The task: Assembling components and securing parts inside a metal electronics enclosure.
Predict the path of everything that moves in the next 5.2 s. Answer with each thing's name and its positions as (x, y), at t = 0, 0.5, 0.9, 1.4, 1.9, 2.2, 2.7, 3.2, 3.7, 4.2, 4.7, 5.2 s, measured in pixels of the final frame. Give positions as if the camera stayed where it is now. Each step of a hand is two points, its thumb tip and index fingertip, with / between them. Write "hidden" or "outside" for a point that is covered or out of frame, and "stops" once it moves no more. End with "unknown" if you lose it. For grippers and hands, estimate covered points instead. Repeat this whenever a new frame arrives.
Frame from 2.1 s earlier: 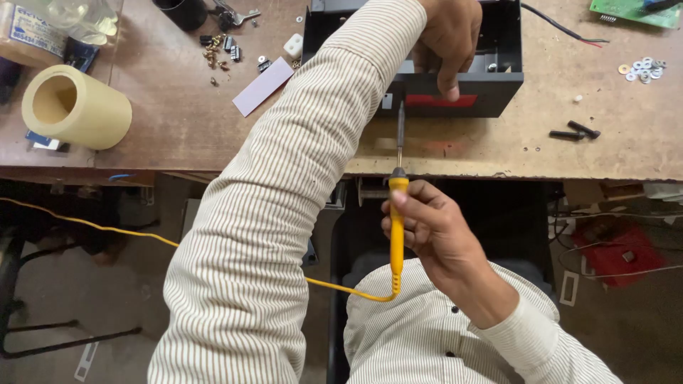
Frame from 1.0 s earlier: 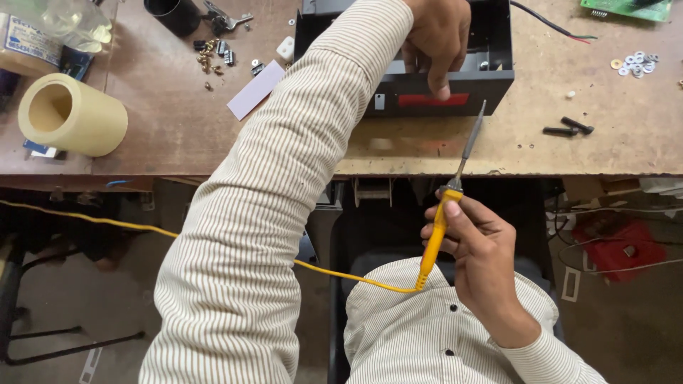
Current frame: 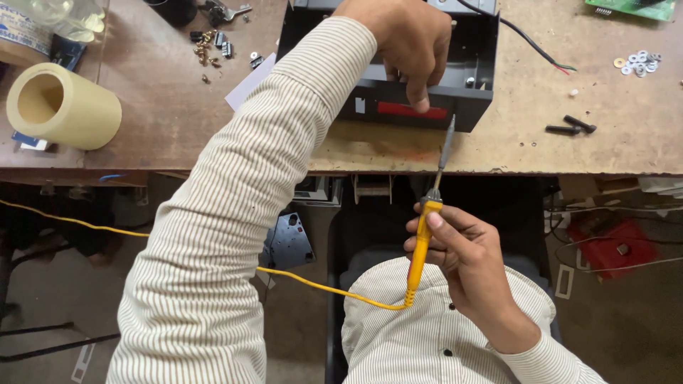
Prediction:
left hand: (423, 109)/(424, 82) (424, 108)/(424, 83) (423, 109)/(421, 89) (423, 110)/(442, 75) (423, 107)/(440, 77) (425, 107)/(443, 75) (425, 108)/(442, 74) (426, 106)/(445, 74) (426, 105)/(447, 73) (427, 106)/(446, 79) (426, 107)/(437, 96) (429, 103)/(444, 79)
right hand: (436, 216)/(421, 208) (437, 214)/(420, 207) (442, 209)/(420, 205) (437, 211)/(418, 207) (442, 209)/(418, 206) (445, 209)/(418, 205) (444, 208)/(419, 205) (430, 207)/(428, 211) (458, 201)/(425, 205) (454, 197)/(428, 204) (460, 195)/(427, 201) (438, 199)/(429, 211)

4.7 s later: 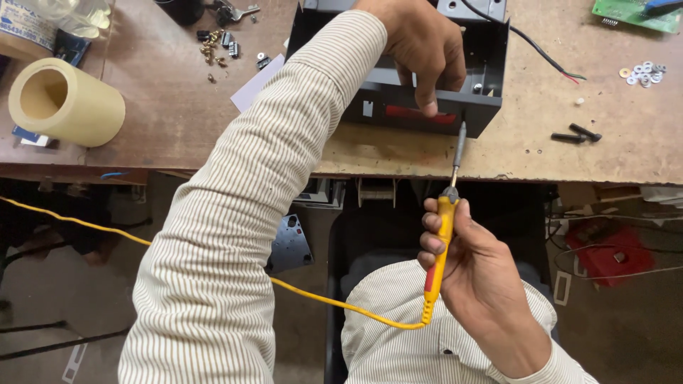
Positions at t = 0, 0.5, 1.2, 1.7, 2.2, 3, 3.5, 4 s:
yellow soldering iron: (446, 215) (436, 214) (440, 214) (441, 214) (439, 213) (438, 219) (438, 217) (422, 239)
left hand: (434, 114)/(444, 103) (436, 110)/(452, 86) (439, 117)/(448, 106) (439, 117)/(448, 101) (440, 118)/(448, 105) (441, 120)/(448, 101) (441, 118)/(446, 98) (438, 116)/(445, 94)
right hand: (466, 202)/(433, 206) (443, 205)/(435, 217) (460, 200)/(433, 209) (459, 199)/(436, 210) (461, 197)/(429, 204) (450, 198)/(441, 214) (444, 200)/(442, 216) (427, 227)/(424, 239)

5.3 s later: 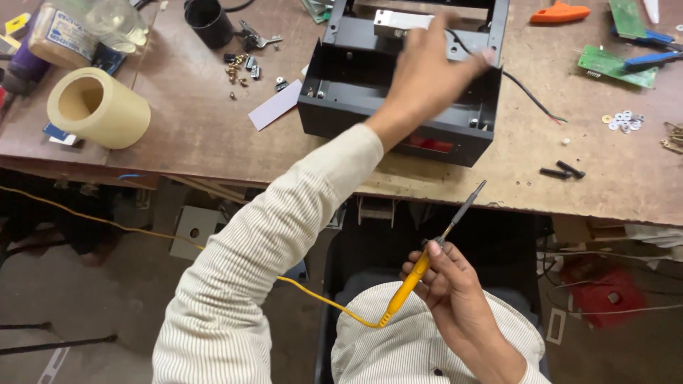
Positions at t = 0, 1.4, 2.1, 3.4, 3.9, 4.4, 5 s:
yellow soldering iron: (429, 256) (425, 261) (405, 281) (424, 253) (427, 256) (425, 251) (426, 245)
black metal enclosure: (406, 73) (405, 52) (437, 59) (435, 71) (432, 71) (438, 76) (435, 85)
red plastic strip with white backing: (275, 105) (275, 105) hidden (261, 88) (438, 142) (438, 147) (434, 149)
left hand: (489, 55)/(452, 16) outside/(390, 1) (476, 61)/(463, 22) (257, 92)/(254, 91) (437, 116)/(448, 112) (434, 146)/(438, 125) (447, 149)/(445, 133)
right hand: (436, 243)/(430, 253) (423, 256)/(427, 259) (399, 284)/(404, 283) (425, 254)/(413, 233) (429, 257)/(416, 238) (427, 252)/(415, 236) (431, 243)/(425, 245)

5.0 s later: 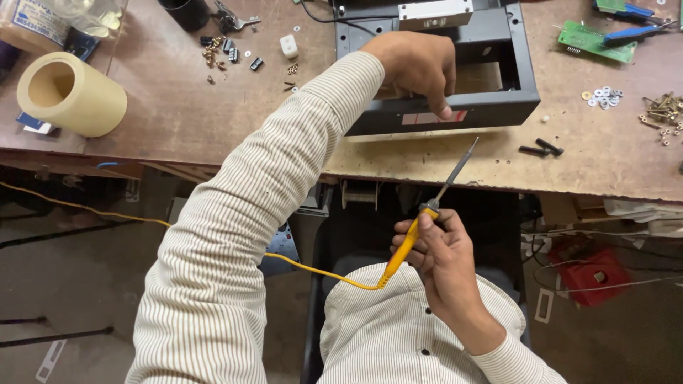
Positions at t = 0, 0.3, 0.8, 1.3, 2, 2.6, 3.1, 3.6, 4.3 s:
yellow soldering iron: (424, 218) (421, 218) (419, 221) (423, 217) (394, 223) (371, 196) (363, 191) stops
red plastic strip with white backing: (433, 117) (433, 116) (432, 116) (433, 118) (414, 114) (412, 107) stops
left hand: (444, 120)/(441, 105) (446, 118)/(445, 96) (442, 119)/(440, 102) (443, 120)/(439, 104) (422, 114)/(423, 99) (419, 109)/(418, 94) (423, 105)/(424, 90) (423, 99)/(429, 87) (422, 101)/(424, 90)
right hand: (429, 216)/(423, 218) (422, 218)/(418, 219) (421, 219)/(418, 221) (427, 216)/(421, 217) (399, 219)/(387, 221) (375, 187)/(366, 193) (367, 180)/(359, 187) (362, 178)/(358, 186) (366, 174)/(360, 185)

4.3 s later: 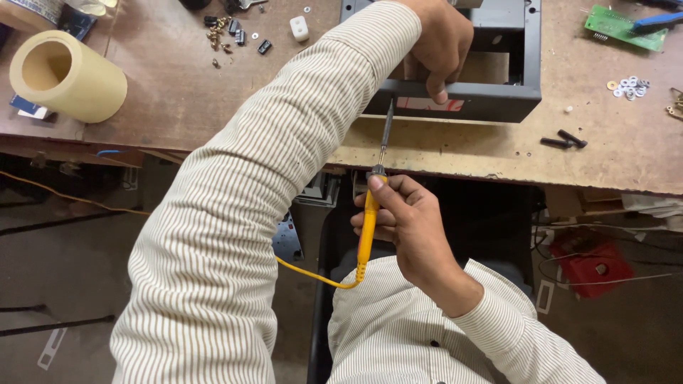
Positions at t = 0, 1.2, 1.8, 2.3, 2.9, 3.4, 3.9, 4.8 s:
yellow soldering iron: (374, 194) (375, 192) (375, 192) (377, 191) (376, 189) (374, 189) (379, 191) (414, 229)
right hand: (379, 178)/(372, 189) (380, 178)/(372, 190) (379, 177)/(372, 189) (381, 173)/(374, 185) (379, 173)/(381, 189) (387, 169)/(367, 177) (388, 170)/(376, 180) (422, 220)/(411, 225)

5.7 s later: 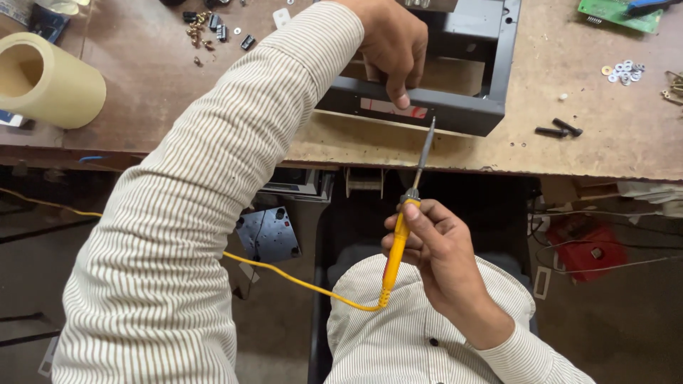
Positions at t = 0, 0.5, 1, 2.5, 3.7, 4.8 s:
left hand: (403, 108)/(407, 88) (406, 107)/(409, 83) (405, 108)/(410, 90) (409, 108)/(406, 109) stops

